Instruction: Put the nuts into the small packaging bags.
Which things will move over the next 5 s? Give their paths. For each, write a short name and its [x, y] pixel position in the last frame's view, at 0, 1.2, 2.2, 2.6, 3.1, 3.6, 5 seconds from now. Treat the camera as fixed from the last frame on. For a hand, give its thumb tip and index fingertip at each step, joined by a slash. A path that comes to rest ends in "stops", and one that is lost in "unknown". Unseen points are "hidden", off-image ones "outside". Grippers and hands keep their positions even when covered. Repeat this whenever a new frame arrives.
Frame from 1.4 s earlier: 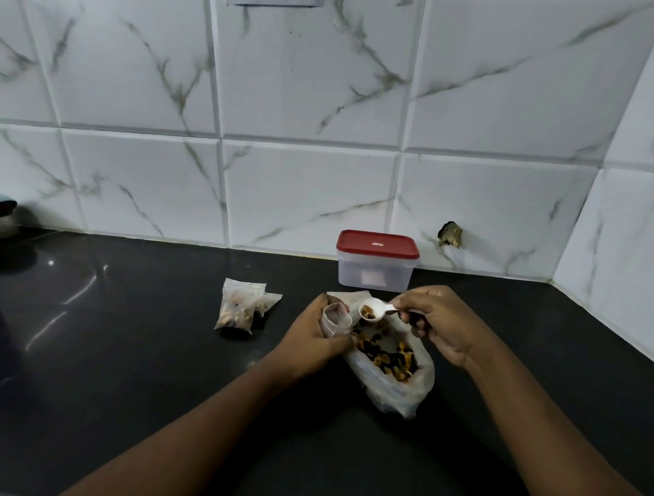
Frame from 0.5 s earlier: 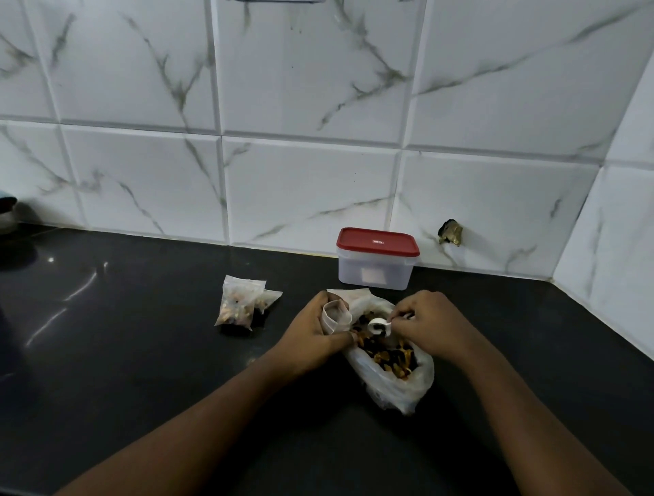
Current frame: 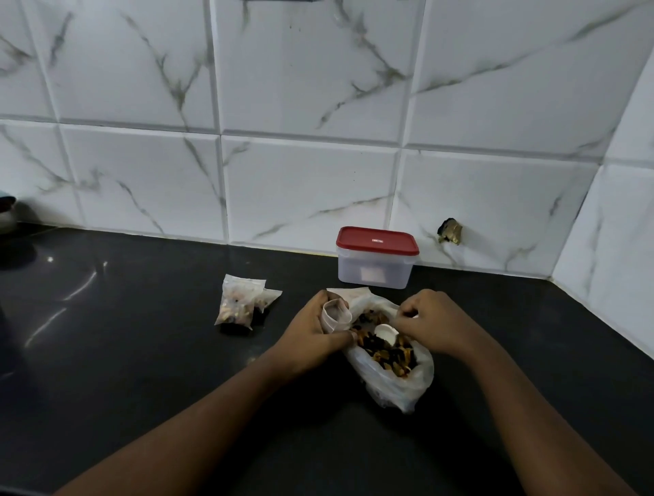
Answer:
white plastic measuring scoop: [387, 333] [365, 298] [389, 322] [384, 315] [381, 323] [366, 323] [360, 295]
right hand: [395, 323]/[395, 335] [386, 300]/[376, 295] [407, 319]/[396, 322] [399, 317]/[388, 315] [394, 319]/[383, 318] [384, 325]/[368, 322] [384, 299]/[372, 294]

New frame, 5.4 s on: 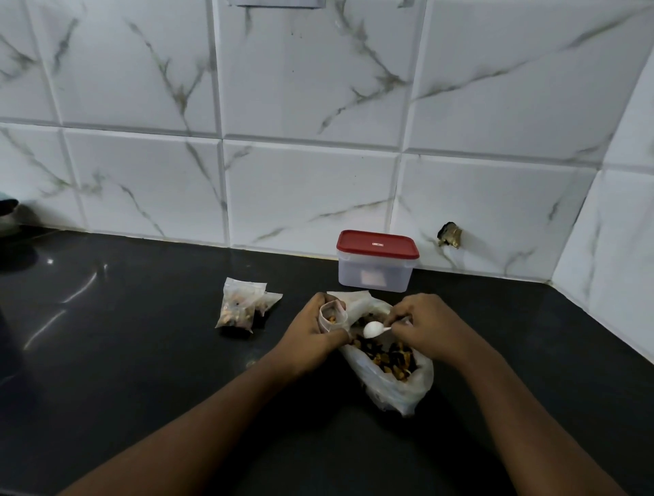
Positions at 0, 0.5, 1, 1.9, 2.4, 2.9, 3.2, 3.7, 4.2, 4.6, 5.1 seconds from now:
white plastic measuring scoop: [375, 329] [370, 331] [390, 337] [387, 341] [402, 345] [382, 338] [384, 338] [379, 327] [381, 326] [335, 322] [378, 321]
right hand: [394, 326]/[379, 326] [393, 330]/[379, 328] [400, 324]/[395, 333] [404, 323]/[390, 330] [415, 323]/[407, 334] [399, 323]/[387, 331] [398, 321]/[389, 329] [396, 322]/[381, 323] [405, 312]/[393, 322] [364, 325]/[348, 315] [397, 321]/[384, 317]

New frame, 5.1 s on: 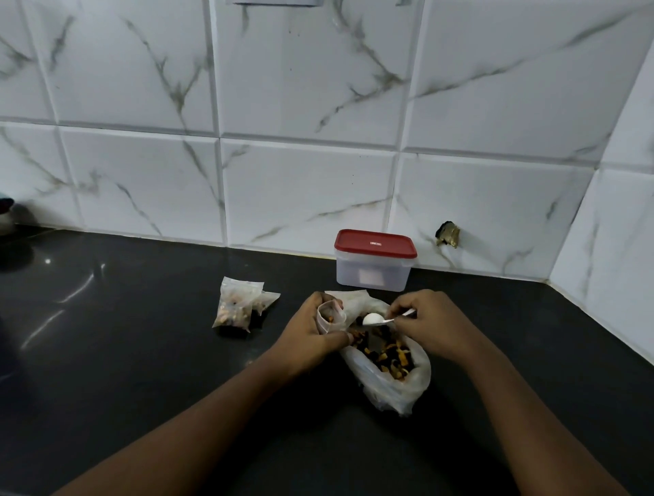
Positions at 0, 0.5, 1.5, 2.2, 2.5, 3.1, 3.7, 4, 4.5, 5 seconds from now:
white plastic measuring scoop: [375, 320] [372, 334] [340, 317] [368, 340] [372, 319] [336, 316] [370, 332] [365, 333] [338, 306] [379, 293]
right hand: [394, 320]/[381, 316] [388, 324]/[379, 327] [370, 320]/[357, 311] [386, 325]/[378, 330] [396, 310]/[386, 312] [367, 320]/[353, 312] [386, 325]/[374, 328] [387, 321]/[378, 326] [367, 312]/[354, 304] [401, 291]/[393, 289]

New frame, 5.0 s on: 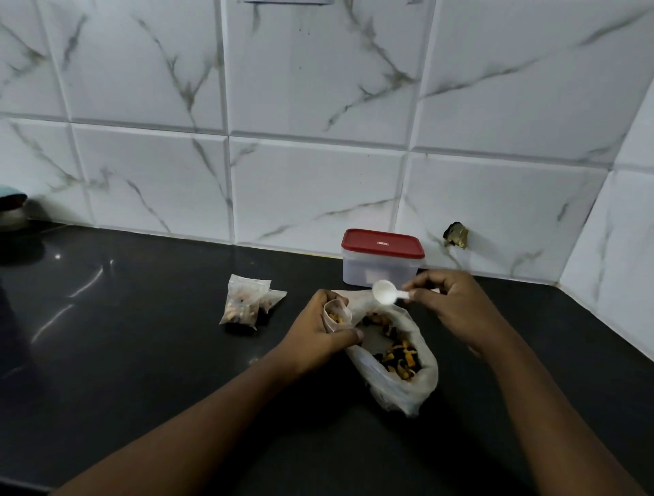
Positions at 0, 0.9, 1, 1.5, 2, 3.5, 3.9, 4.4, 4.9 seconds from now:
white plastic measuring scoop: [387, 292] [428, 344] stops
small clear zip bag with nuts: [337, 317] [325, 317] [324, 323] [314, 341] [311, 343] [319, 327] [320, 330] stops
left hand: [361, 333]/[349, 306] [283, 259]/[320, 287] [264, 256]/[304, 281] [263, 273]/[293, 297] [265, 279]/[303, 300] [322, 318]/[327, 308] [319, 309]/[327, 306] [318, 309]/[324, 307] [324, 309]/[332, 306]
right hand: [409, 291]/[401, 289] [344, 310]/[334, 308] [339, 318]/[331, 318] [334, 326]/[329, 328] [330, 332]/[323, 335] [325, 329]/[326, 318] [334, 305]/[332, 307] stops

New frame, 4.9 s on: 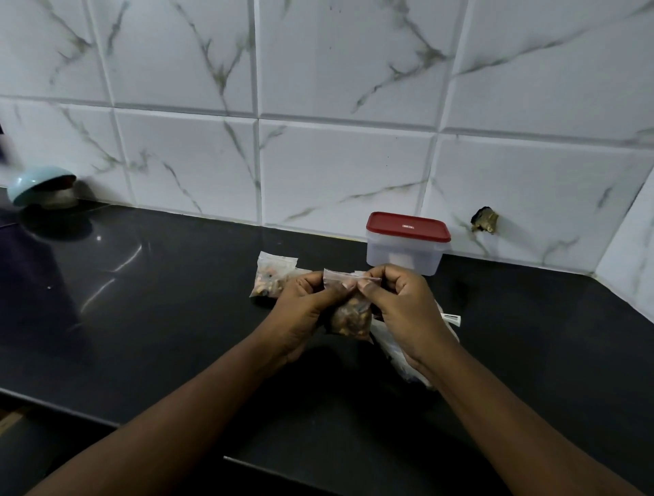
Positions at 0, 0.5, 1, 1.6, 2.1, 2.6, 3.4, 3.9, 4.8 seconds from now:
left hand: [349, 284]/[357, 282] [342, 286]/[334, 291] [337, 277]/[341, 283] [346, 292]/[350, 290] [345, 288]/[351, 290] [344, 286]/[352, 287] [353, 293]/[351, 293] [343, 285]/[348, 285] [323, 276]/[326, 276]
right hand: [362, 279]/[358, 285] [361, 282]/[358, 286] [369, 278]/[362, 284] [356, 285]/[353, 288] [359, 284]/[362, 293] [363, 280]/[363, 290] [359, 287]/[358, 293] [361, 281]/[361, 290] [363, 273]/[370, 298]

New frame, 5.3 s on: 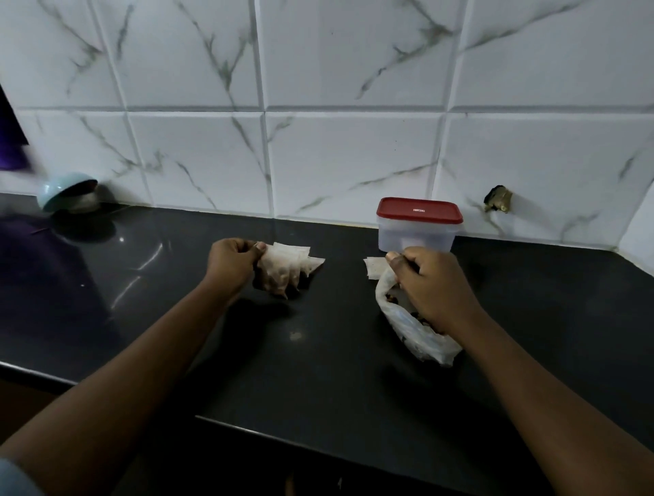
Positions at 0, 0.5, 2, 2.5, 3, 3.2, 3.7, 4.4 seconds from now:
small empty clear zip bag: [377, 267] [377, 267] [385, 207] [424, 219] [404, 229] [404, 230] [406, 229] [416, 238]
left hand: [261, 247]/[263, 259] [336, 233]/[335, 213] [364, 226]/[339, 202] [397, 232]/[403, 223] [401, 238]/[392, 221] [400, 238]/[390, 220] [401, 241]/[387, 217] [402, 255]/[393, 227]
right hand: [390, 252]/[404, 283] [418, 239]/[424, 268] [411, 249]/[413, 250] [416, 241]/[413, 235] [413, 242]/[406, 231] [414, 242]/[408, 232] [415, 241]/[407, 230] [436, 244]/[422, 244]

